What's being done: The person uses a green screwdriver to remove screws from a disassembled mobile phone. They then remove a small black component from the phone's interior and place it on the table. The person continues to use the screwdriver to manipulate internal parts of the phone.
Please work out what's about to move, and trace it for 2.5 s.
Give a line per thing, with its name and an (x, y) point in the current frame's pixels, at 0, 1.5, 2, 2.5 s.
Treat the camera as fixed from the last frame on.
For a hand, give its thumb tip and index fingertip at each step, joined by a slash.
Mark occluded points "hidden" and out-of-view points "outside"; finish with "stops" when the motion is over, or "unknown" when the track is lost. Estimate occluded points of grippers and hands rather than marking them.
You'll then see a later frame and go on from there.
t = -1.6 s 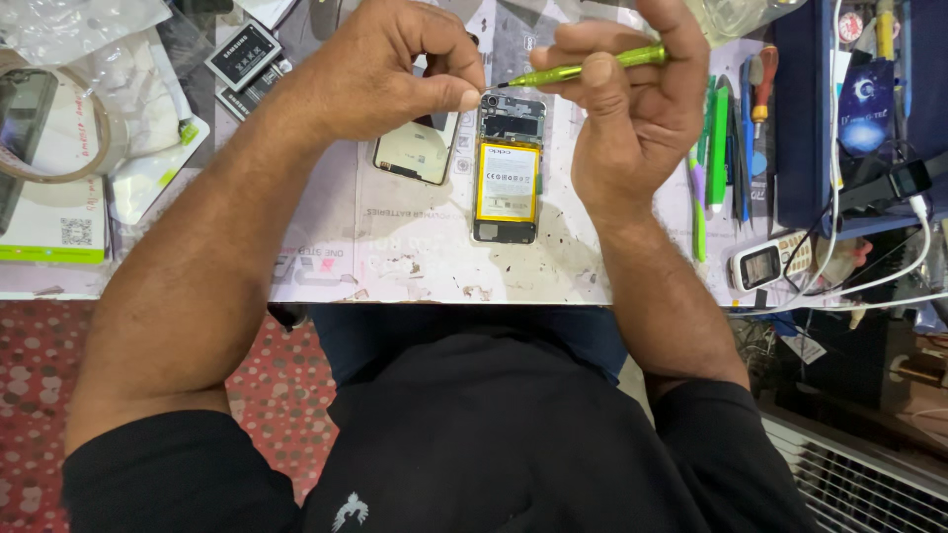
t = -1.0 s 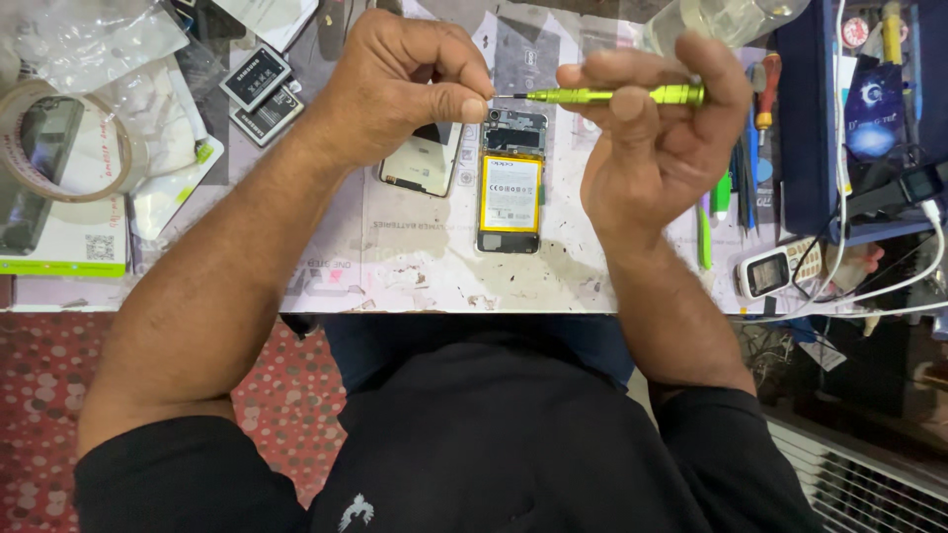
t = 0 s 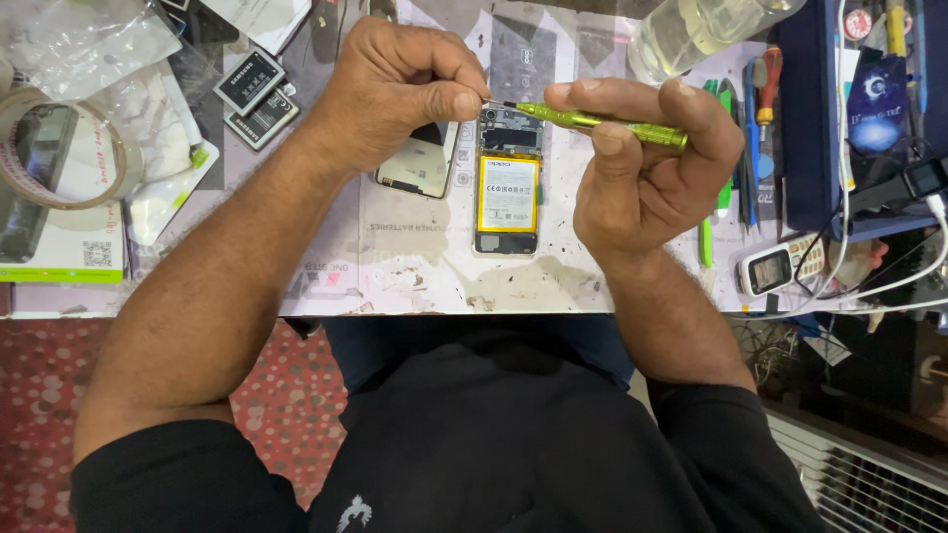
green precision screwdriver: (600, 124) (597, 127) (607, 128) (635, 263)
left hand: (480, 108)/(479, 100) (483, 109)/(482, 98) (469, 68)/(488, 64) (520, 202)/(490, 172)
right hand: (610, 130)/(680, 87) (607, 132)/(669, 95) (620, 135)/(688, 91) (650, 259)/(695, 223)

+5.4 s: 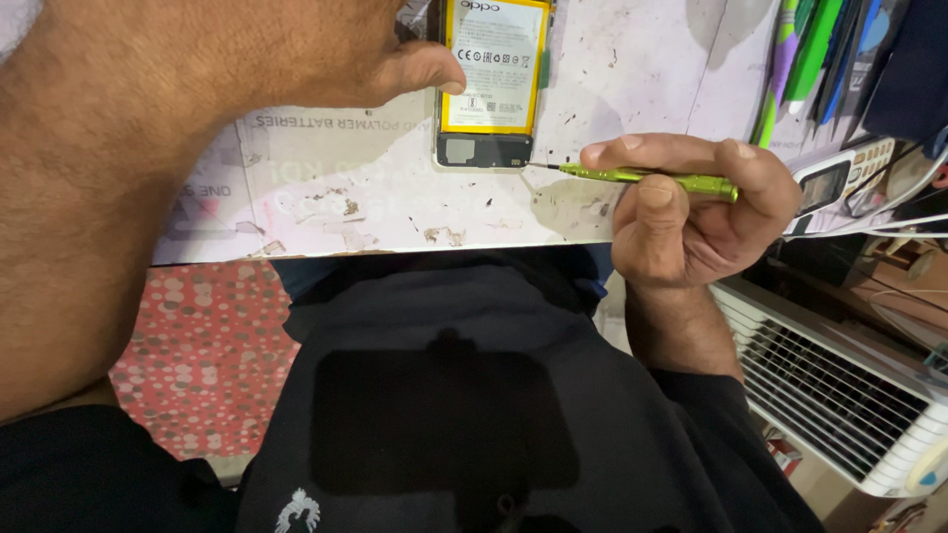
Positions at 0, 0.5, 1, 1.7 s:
green precision screwdriver: (644, 178) (644, 179) (639, 177) (616, 188)
right hand: (661, 183)/(738, 147) (660, 184)/(735, 152) (655, 182)/(725, 145) (613, 186)/(692, 167)

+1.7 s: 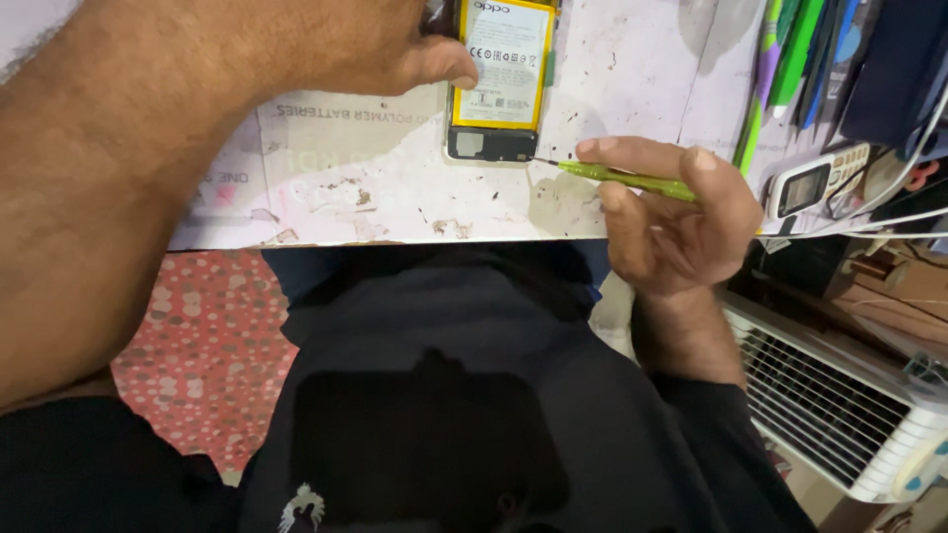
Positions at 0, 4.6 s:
green precision screwdriver: (625, 178) (595, 182)
right hand: (620, 179)/(699, 154) (571, 168)/(607, 143)

